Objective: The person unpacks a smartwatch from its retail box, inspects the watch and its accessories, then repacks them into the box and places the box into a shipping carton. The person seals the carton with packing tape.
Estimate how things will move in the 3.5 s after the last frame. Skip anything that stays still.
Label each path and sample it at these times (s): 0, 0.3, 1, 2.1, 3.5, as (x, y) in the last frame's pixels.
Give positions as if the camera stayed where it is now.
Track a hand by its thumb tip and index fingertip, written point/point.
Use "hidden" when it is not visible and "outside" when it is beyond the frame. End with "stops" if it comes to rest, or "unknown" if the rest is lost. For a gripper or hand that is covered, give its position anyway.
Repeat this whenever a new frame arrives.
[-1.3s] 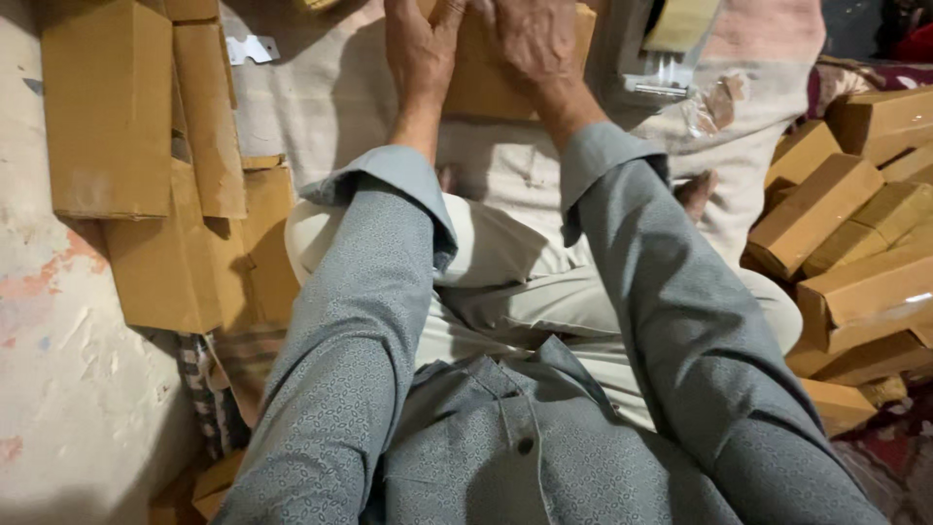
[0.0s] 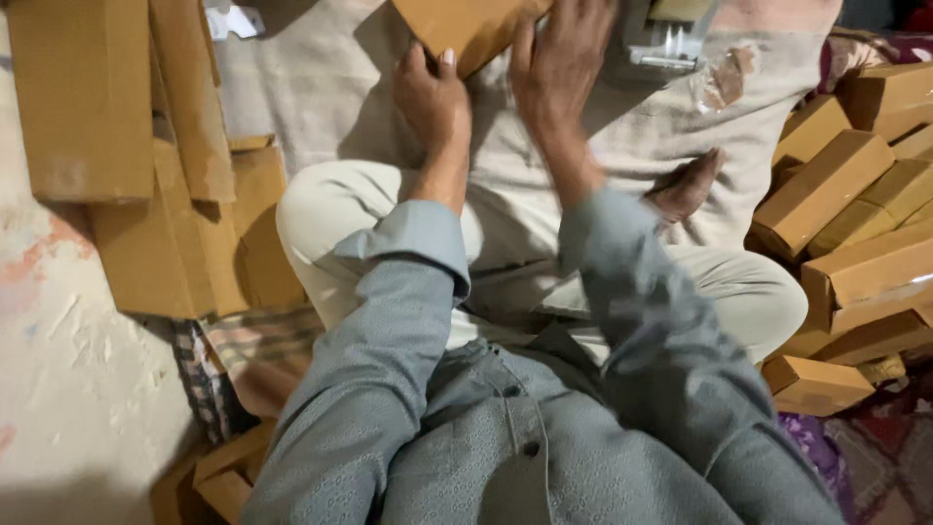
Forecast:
brown cardboard shipping carton: (466, 22) (483, 27) (498, 48) (500, 53) (507, 48)
left hand: (449, 53)/(431, 52) (401, 39)/(396, 30) (368, 55)/(409, 44) (481, 11)/(423, 20) outside
right hand: (517, 45)/(533, 30) (511, 77)/(570, 35) unknown

